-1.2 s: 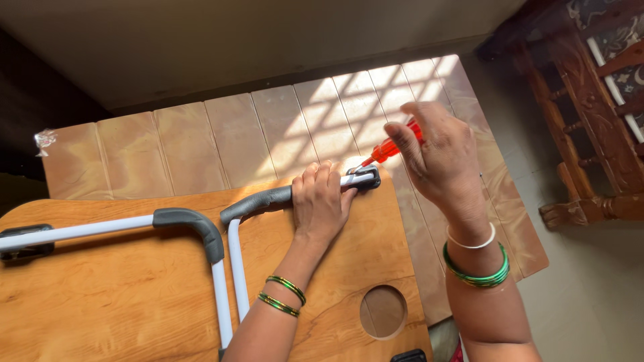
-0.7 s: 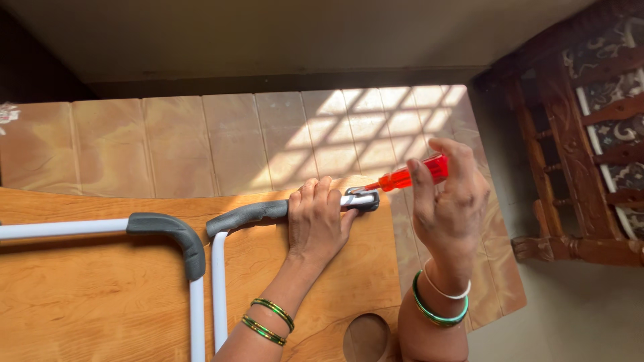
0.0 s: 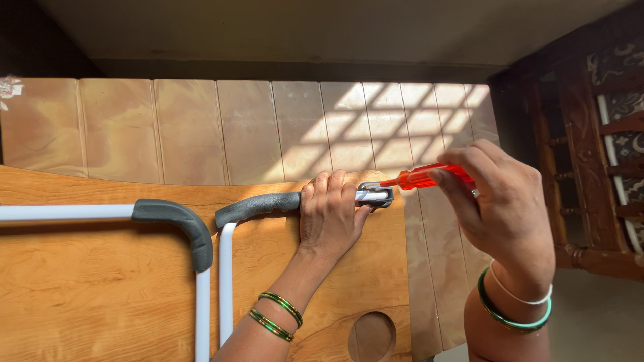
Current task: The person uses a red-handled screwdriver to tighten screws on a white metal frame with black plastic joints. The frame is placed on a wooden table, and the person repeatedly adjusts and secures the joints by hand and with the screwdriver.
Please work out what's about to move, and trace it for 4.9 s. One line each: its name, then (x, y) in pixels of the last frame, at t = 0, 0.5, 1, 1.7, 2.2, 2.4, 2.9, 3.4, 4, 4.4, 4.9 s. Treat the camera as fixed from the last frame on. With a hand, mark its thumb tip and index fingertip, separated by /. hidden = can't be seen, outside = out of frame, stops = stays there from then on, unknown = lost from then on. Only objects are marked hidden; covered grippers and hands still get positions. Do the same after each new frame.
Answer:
red-handled screwdriver: (418, 179) (423, 175) (421, 180) (420, 182) (427, 184) (425, 185) (418, 191) (418, 190) (422, 187) (432, 186) (433, 188)
left hand: (369, 212)/(352, 195) (372, 211)/(355, 194) (374, 211)/(357, 195) (378, 211)/(360, 193) (382, 213)/(364, 194) (382, 212)/(365, 195) (384, 211)/(368, 193) (382, 212)/(365, 194) (378, 213)/(363, 192) (357, 165)/(342, 146) (346, 162)/(334, 153)
right hand: (434, 171)/(442, 164) (446, 167)/(471, 146) (430, 178)/(445, 158) (431, 192)/(438, 168) (440, 182)/(451, 161) (431, 174)/(451, 153) (421, 203)/(429, 175) (423, 192)/(432, 180) (433, 195)/(440, 174) (434, 184)/(455, 169) (439, 184)/(456, 166)

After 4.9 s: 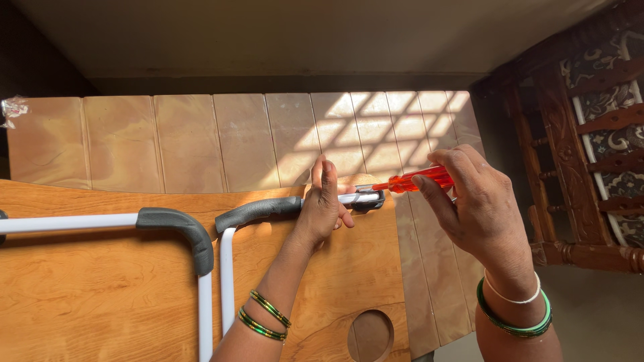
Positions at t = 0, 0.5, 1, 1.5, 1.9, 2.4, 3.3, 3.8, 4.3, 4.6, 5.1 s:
red-handled screwdriver: (411, 182) (408, 177) (407, 172) (403, 173) (402, 176) (403, 169) (435, 179) (435, 186) (443, 197) (457, 218) (446, 239)
small metal screw: (357, 188) (356, 185) (354, 187) (352, 186) (352, 186) (353, 186) (347, 184) (348, 188) (340, 185) hidden hidden
left hand: (329, 162)/(318, 157) (320, 159)/(321, 159) (319, 159)/(323, 161) (317, 158)/(324, 162) (316, 157)/(325, 162) (316, 157)/(327, 163) (341, 181)/(349, 179) (344, 187)/(352, 187) (333, 184)/(340, 184) (331, 184)/(331, 185) (382, 234)/(381, 231)
right hand: (416, 179)/(430, 161) (415, 170)/(429, 160) (413, 156)/(435, 152) (413, 166)/(420, 156) (408, 158)/(425, 142) (414, 162)/(432, 137) (468, 176)/(482, 161) (467, 184)/(482, 170) (485, 197)/(497, 188) (505, 238)/(503, 239) (455, 264)/(456, 258)

